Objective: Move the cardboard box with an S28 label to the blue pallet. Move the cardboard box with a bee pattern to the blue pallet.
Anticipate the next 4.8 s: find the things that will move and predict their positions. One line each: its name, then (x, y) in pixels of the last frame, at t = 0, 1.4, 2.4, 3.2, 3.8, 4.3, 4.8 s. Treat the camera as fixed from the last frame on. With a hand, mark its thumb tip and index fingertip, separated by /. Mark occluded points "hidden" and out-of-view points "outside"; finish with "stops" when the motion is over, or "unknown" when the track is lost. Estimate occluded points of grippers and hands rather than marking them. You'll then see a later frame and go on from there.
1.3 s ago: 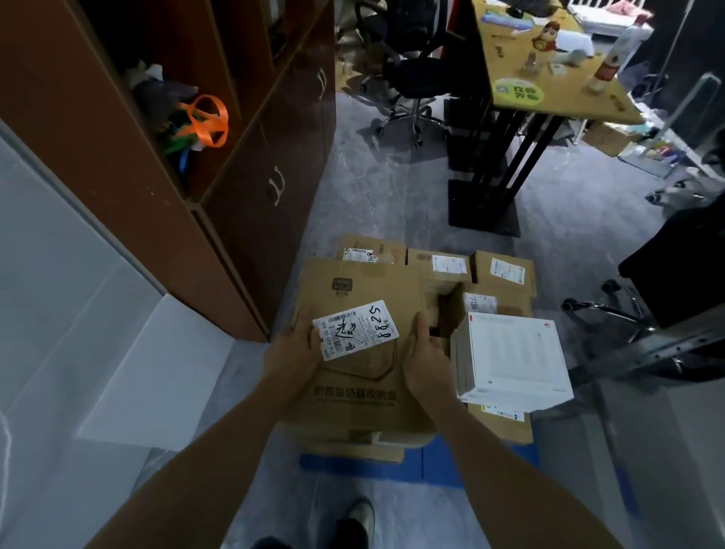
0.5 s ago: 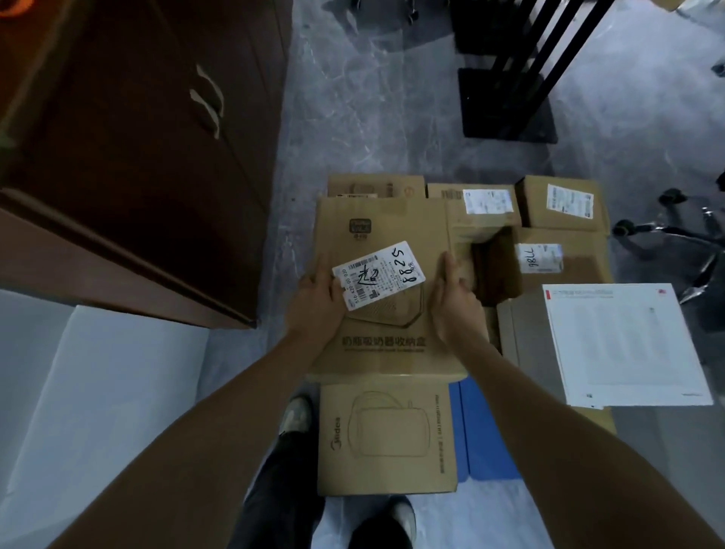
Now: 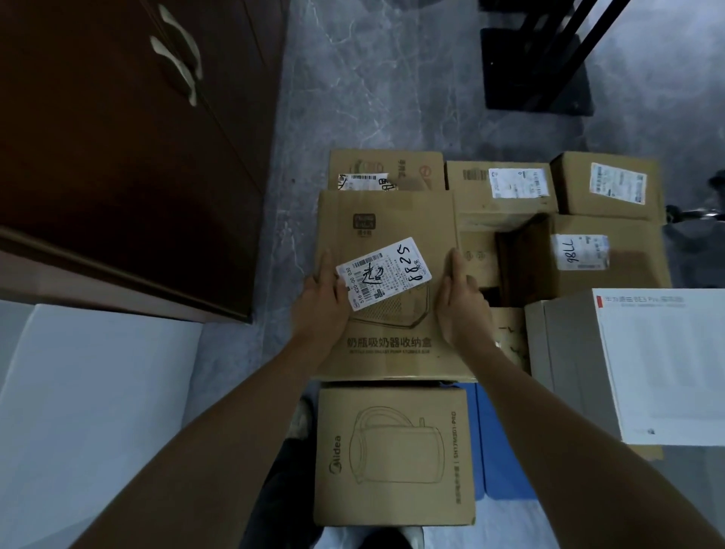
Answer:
cardboard box with S28 label: (389, 283) (386, 299) (385, 282) (385, 282) (385, 282) (385, 282) hidden
left hand: (339, 276)/(325, 247) (347, 283)/(328, 252) (355, 294)/(327, 234) outside unknown
right hand: (445, 277)/(457, 249) (433, 285)/(455, 255) (494, 303)/(507, 247) unknown

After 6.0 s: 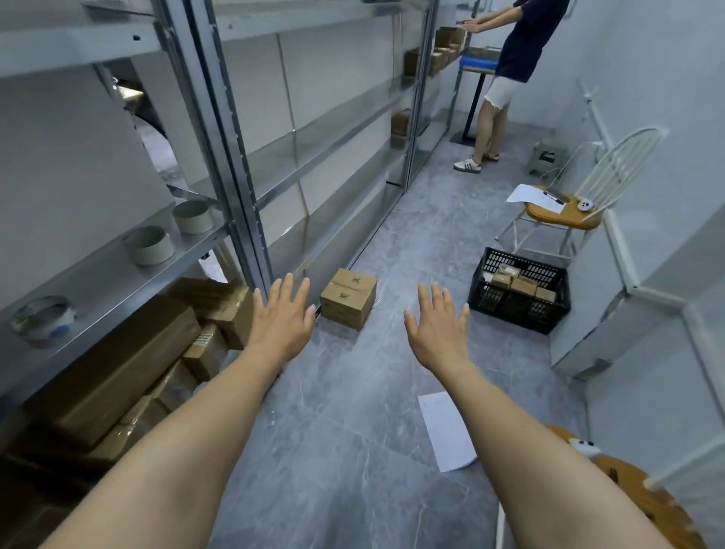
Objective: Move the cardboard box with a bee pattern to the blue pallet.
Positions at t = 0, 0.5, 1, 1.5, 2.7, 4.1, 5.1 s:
taped cardboard box with bee pattern: (349, 298) (349, 298) (349, 298) (349, 298) (349, 298) (346, 297) (361, 251)
left hand: (311, 302)/(303, 274) (351, 220)/(345, 202) (364, 174)/(358, 161) (372, 143)/(363, 134) (350, 177)/(334, 175) (339, 296)/(328, 297) (359, 243)/(345, 248)
right hand: (409, 309)/(424, 283) (428, 224)/(440, 208) (428, 176)/(438, 164) (419, 140)/(422, 130) (371, 157)/(363, 151) (353, 277)/(347, 272) (363, 217)/(350, 216)

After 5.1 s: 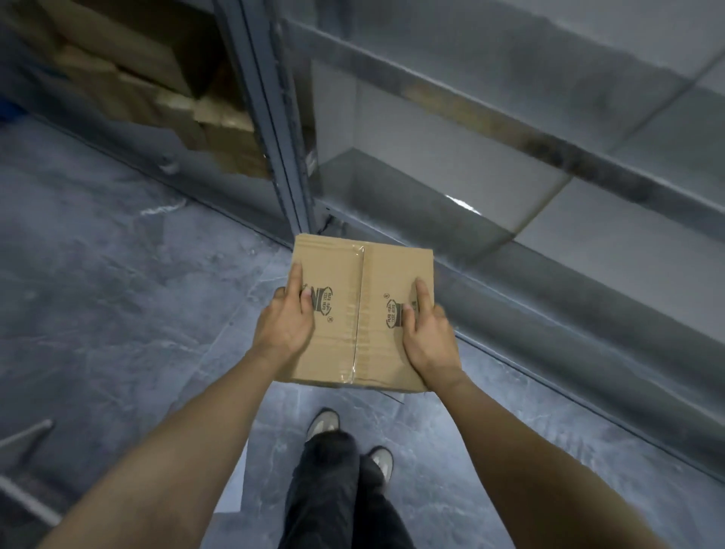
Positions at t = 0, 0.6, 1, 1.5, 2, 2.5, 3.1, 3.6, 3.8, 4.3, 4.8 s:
taped cardboard box with bee pattern: (358, 314) (55, 239) outside outside outside outside outside outside outside outside outside
left hand: (305, 285)/(294, 256) outside outside outside outside outside outside outside outside outside outside
right hand: (408, 303)/(420, 277) (130, 167)/(145, 128) outside outside outside outside outside outside outside outside outside

